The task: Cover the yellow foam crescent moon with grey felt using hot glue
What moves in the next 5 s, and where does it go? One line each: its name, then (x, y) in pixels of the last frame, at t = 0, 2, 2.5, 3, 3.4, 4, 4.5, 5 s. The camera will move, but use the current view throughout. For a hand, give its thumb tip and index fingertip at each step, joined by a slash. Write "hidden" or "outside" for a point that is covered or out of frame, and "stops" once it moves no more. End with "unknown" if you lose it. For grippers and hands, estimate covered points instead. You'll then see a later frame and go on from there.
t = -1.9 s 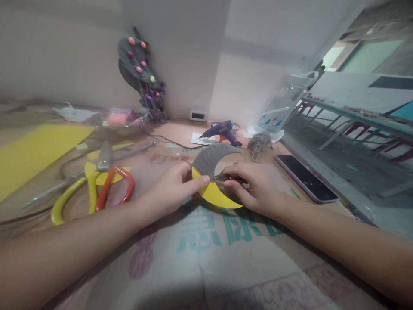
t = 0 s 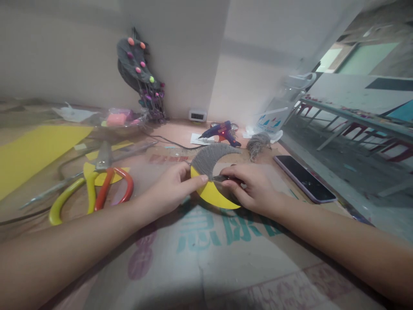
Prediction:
yellow crescent moon half wrapped in grey yarn: (203, 171) (203, 165) (209, 171) (211, 172) (212, 176) (215, 171) (218, 169) (215, 172)
small black thread snips: (223, 179) (332, 181) (231, 173) (230, 173) (236, 168) (239, 166) (243, 163) (239, 165)
left hand: (210, 178)/(206, 183) (211, 174)/(206, 179) (212, 178)/(212, 174) (215, 179)/(218, 184) (216, 186)/(216, 190) (204, 162)/(202, 178) (198, 162)/(199, 167) (211, 176)/(211, 186)
right hand: (223, 183)/(221, 180) (263, 182)/(262, 191) (217, 179)/(219, 189) (219, 182)/(215, 187) (220, 180)/(218, 180) (221, 173)/(221, 174) (224, 170)/(223, 170) (221, 172)/(222, 174)

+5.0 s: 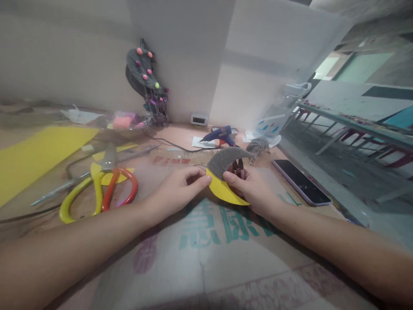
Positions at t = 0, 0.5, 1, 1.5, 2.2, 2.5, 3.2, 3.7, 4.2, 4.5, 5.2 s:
yellow crescent moon half wrapped in grey yarn: (216, 174) (214, 175) (210, 177) (206, 174) (202, 170) (202, 170) (204, 172) (206, 172) (205, 174) (209, 181) (209, 180)
small black thread snips: (239, 168) (236, 169) (231, 180) (229, 180) (223, 179) (222, 179) (222, 181) (228, 176) (225, 179) (231, 185) (231, 185)
left hand: (212, 178)/(212, 187) (211, 177)/(205, 188) (215, 181)/(215, 181) (214, 179)/(212, 179) (211, 174)/(205, 184) (211, 176)/(205, 185) (212, 177)/(205, 186) (213, 177)/(208, 189) (212, 181)/(208, 191) (215, 187)/(213, 194) (216, 186)/(209, 190)
right hand: (222, 174)/(222, 176) (218, 178)/(227, 185) (214, 189)/(220, 190) (218, 187)/(217, 186) (226, 184)/(221, 176) (224, 184)/(220, 177) (224, 185)/(220, 181) (225, 182)/(222, 178) (224, 184)/(220, 179) (217, 187)/(224, 191) (218, 190)/(221, 193)

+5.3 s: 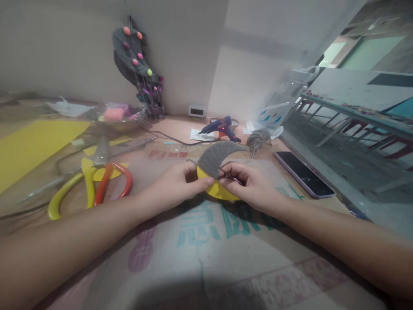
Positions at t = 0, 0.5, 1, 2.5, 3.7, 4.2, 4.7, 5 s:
yellow crescent moon half wrapped in grey yarn: (208, 172) (207, 175) (205, 171) (202, 168) stops
small black thread snips: (230, 177) (230, 179) (228, 177) (223, 174) stops
right hand: (218, 183)/(218, 183) (217, 183)/(219, 186) (217, 182)/(218, 184) (225, 179)/(217, 171) stops

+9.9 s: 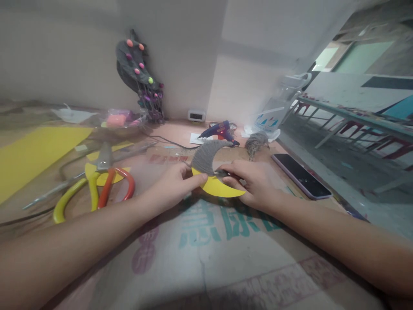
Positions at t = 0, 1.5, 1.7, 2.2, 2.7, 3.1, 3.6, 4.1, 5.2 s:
yellow crescent moon half wrapped in grey yarn: (202, 170) (213, 169) (215, 171) (214, 171) (214, 171) (211, 173) (210, 174) (209, 175) (209, 180)
small black thread snips: (226, 174) (229, 173) (231, 175) (233, 173) (231, 172) (228, 175) (228, 172) (223, 183) (219, 185)
left hand: (211, 177)/(208, 184) (212, 172)/(196, 192) (212, 173)/(198, 190) (207, 171)/(202, 189) (208, 170)/(205, 189) (206, 163)/(202, 180) (205, 165)/(204, 175) (206, 168)/(201, 185) (207, 171)/(199, 192)
right hand: (225, 179)/(219, 174) (219, 177)/(221, 180) (219, 177)/(223, 186) (220, 175)/(224, 184) (219, 176)/(222, 184) (215, 179)/(221, 188) (226, 178)/(222, 169) (221, 187)/(216, 180) (220, 187)/(216, 184)

